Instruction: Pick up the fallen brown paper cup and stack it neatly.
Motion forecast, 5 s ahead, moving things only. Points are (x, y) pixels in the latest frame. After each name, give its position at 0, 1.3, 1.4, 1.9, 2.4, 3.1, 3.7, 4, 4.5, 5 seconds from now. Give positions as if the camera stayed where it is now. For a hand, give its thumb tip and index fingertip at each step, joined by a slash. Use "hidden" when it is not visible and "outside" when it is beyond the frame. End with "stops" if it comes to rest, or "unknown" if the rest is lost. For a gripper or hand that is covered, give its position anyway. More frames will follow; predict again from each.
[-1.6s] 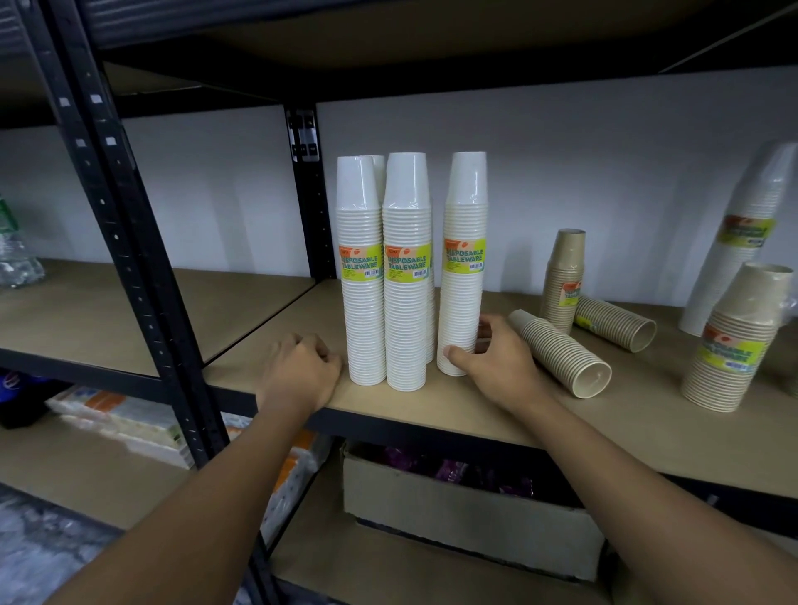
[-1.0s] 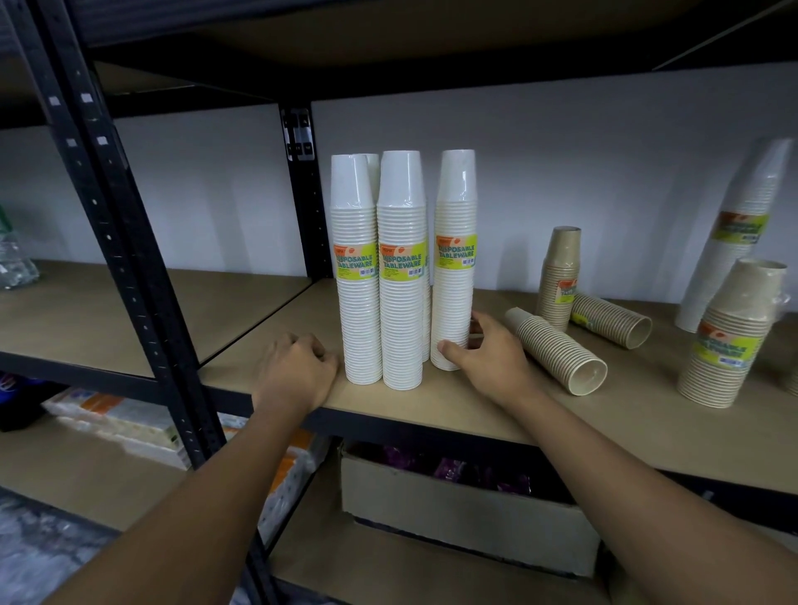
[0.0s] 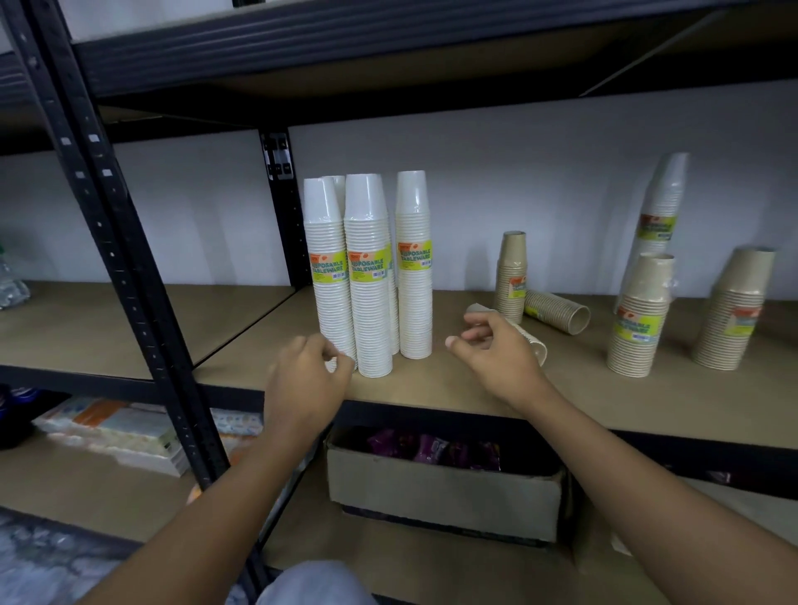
tall white cup stack: (655, 234) (655, 234) (655, 234) (655, 236) (671, 218) (756, 272) (468, 289) (421, 286) (418, 283) (415, 279)
left hand: (341, 357)/(336, 364) (607, 362)/(591, 357) (605, 361)/(589, 356) (604, 360)/(588, 354) (608, 364)/(589, 363) (598, 375)/(587, 376) (395, 373)/(387, 381) (312, 366)/(307, 378) (304, 360)/(300, 367) (304, 352)/(304, 357)
right hand: (448, 337)/(464, 317) (664, 199)/(707, 187) (655, 198)/(699, 189) (643, 204)/(680, 195) (656, 192)/(692, 174) (722, 218)/(756, 187) (449, 244)/(483, 215) (409, 247)/(438, 221) (406, 302)/(434, 270) (398, 342)/(429, 312)

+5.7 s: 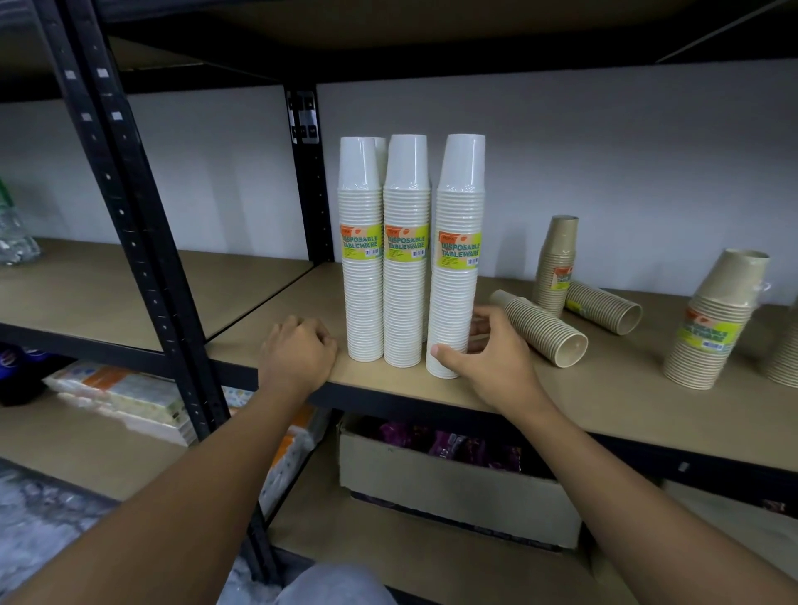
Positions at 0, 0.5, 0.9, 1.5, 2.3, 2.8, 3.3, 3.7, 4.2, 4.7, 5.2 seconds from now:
brown paper cup stack: (540, 328) (540, 328) (540, 328) (540, 328) (540, 328) (537, 317) (585, 297) (564, 306) (548, 301) (546, 303) (541, 300)
left hand: (325, 334)/(326, 338) (325, 333)/(326, 338) (326, 334)/(325, 337) (356, 350)/(348, 361) (543, 366)/(519, 360) (537, 368)/(517, 365) (540, 367)/(522, 361) (538, 367)/(522, 368) (532, 362)/(516, 364) (533, 367)/(519, 367) (535, 370)/(519, 372)
right hand: (433, 347)/(463, 314) (428, 343)/(461, 310) (426, 340)/(460, 310) (485, 348)/(500, 330) (562, 314)/(578, 303) (537, 326)/(557, 315) (552, 325)/(582, 303) (547, 351)/(568, 315) (529, 349)/(560, 327) (531, 348)/(557, 319) (571, 305)/(586, 300)

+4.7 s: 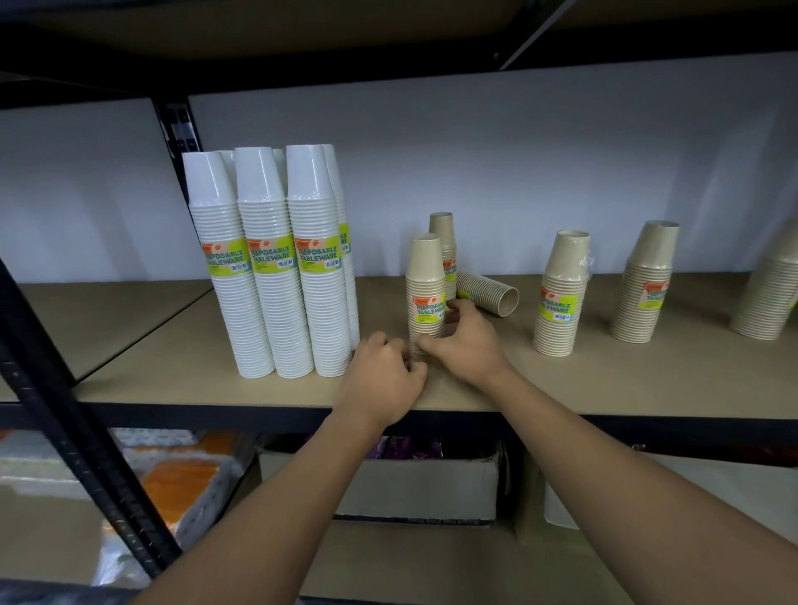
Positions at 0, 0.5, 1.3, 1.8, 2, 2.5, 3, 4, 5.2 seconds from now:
brown paper cup stack: (426, 296) (422, 239) stops
brown paper cup stack: (445, 254) (445, 254) (445, 257) (465, 265) (469, 291) (468, 294) (459, 310) (424, 314) (423, 311)
left hand: (416, 358)/(407, 360) (419, 361)/(407, 365) (419, 358)/(405, 358) (421, 360)/(408, 358) (422, 363)/(410, 366) (419, 361)/(409, 364) (411, 369)/(400, 373) (378, 389)/(369, 392) (392, 379)/(385, 380)
right hand: (416, 340)/(440, 310) (447, 296)/(463, 288) (436, 269)/(465, 248) (454, 270)/(468, 268) (457, 299)/(477, 286) (458, 325)/(483, 293) (444, 343)/(472, 313) (409, 359)/(441, 331) (454, 320)/(473, 311)

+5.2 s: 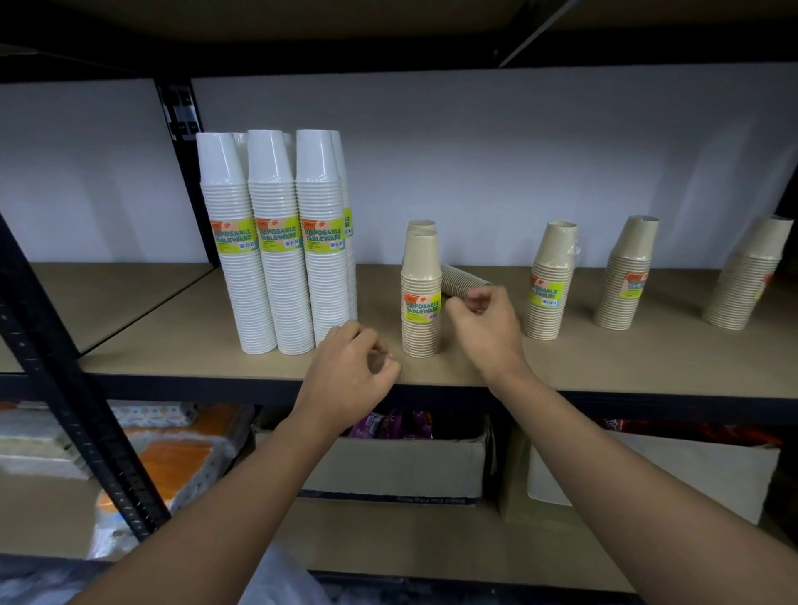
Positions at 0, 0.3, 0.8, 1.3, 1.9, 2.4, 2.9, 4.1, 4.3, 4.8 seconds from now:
brown paper cup stack: (463, 282) (463, 282) (458, 279) (477, 271) (481, 281) (483, 284) (477, 282) (466, 279) stops
right hand: (450, 302)/(467, 295) (454, 275)/(462, 263) (460, 292)/(470, 275) (479, 282)/(498, 276) (473, 312)/(511, 284) (456, 318)/(500, 288) (455, 323)/(499, 282) (459, 321)/(477, 300) (454, 321)/(476, 301) (450, 321)/(477, 294)

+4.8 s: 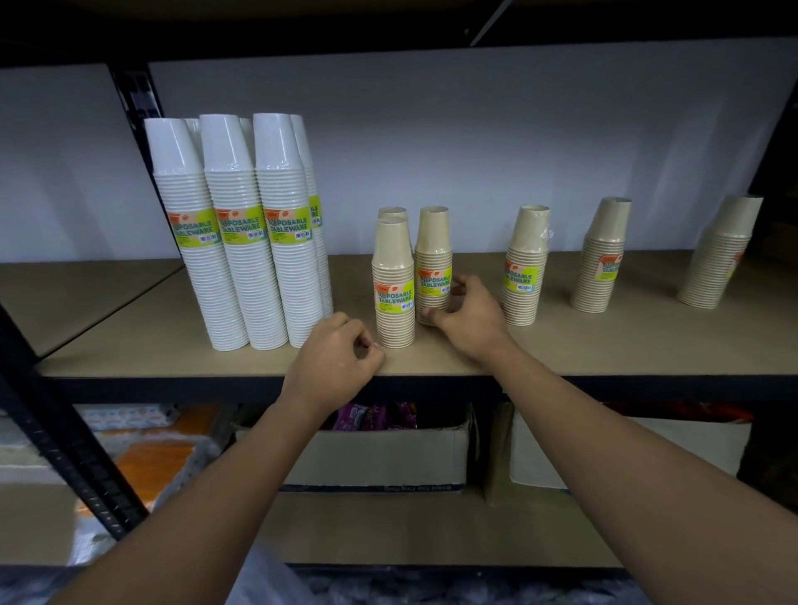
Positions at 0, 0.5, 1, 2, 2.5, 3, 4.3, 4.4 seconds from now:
brown paper cup stack: (433, 267) (433, 266) (433, 213) stops
brown paper cup stack: (525, 266) (525, 266) (525, 266) (443, 285) (439, 286) stops
left hand: (377, 346)/(367, 352) (376, 346)/(366, 353) (376, 348)/(367, 353) (377, 346)/(366, 351) (377, 346)/(367, 351) (377, 345)/(367, 353) (557, 328)/(545, 327) (552, 329)/(540, 329)
right hand: (425, 310)/(453, 281) (425, 309)/(455, 284) (503, 299)/(553, 280) (436, 321)/(457, 289) (429, 330)/(453, 297) (427, 328)/(449, 296) (604, 283)/(643, 260) (597, 281)/(638, 254)

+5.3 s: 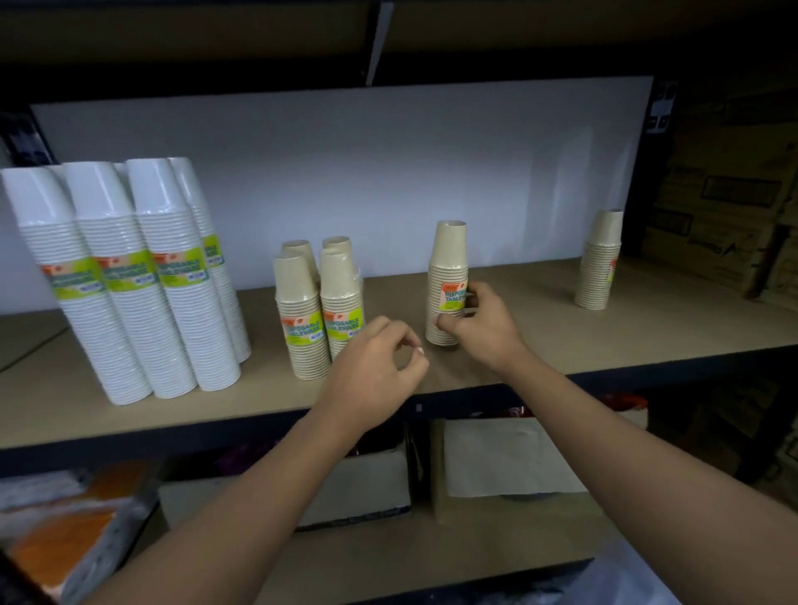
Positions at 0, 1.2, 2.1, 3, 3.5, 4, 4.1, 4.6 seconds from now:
brown paper cup stack: (446, 283) (383, 291) stops
brown paper cup stack: (600, 259) (600, 259) (600, 259) (600, 259) (600, 259) (600, 259) (600, 259) (554, 249)
left hand: (420, 353)/(417, 354) (283, 381)/(273, 391) (282, 381)/(273, 391) (381, 362)/(376, 366) (496, 326)/(488, 329) (498, 328)/(490, 332) (498, 328)/(490, 331) (477, 328)/(470, 325)
right hand: (435, 317)/(453, 289) (377, 334)/(399, 305) (379, 334)/(399, 305) (451, 311)/(467, 293) (584, 283)/(607, 269) (583, 279)/(626, 258) (585, 283)/(619, 260) (538, 280)/(565, 253)

